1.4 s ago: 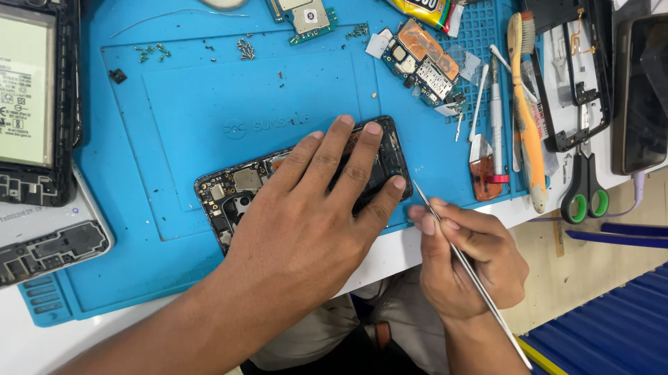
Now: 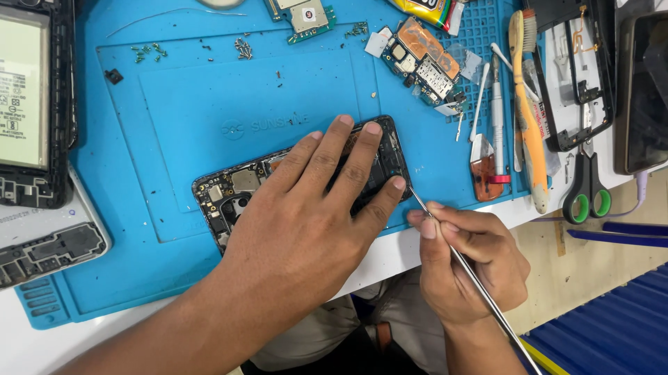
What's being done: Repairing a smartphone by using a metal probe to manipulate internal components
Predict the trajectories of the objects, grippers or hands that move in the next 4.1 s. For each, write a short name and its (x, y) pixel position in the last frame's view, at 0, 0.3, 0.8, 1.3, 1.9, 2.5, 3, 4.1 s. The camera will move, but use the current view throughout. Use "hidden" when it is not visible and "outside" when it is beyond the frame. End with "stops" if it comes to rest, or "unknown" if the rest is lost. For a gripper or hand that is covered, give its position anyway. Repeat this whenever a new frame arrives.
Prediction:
thin metal probe: (475, 280) (456, 281) (473, 282) (477, 280) (487, 277) (487, 279) (473, 286) (479, 284)

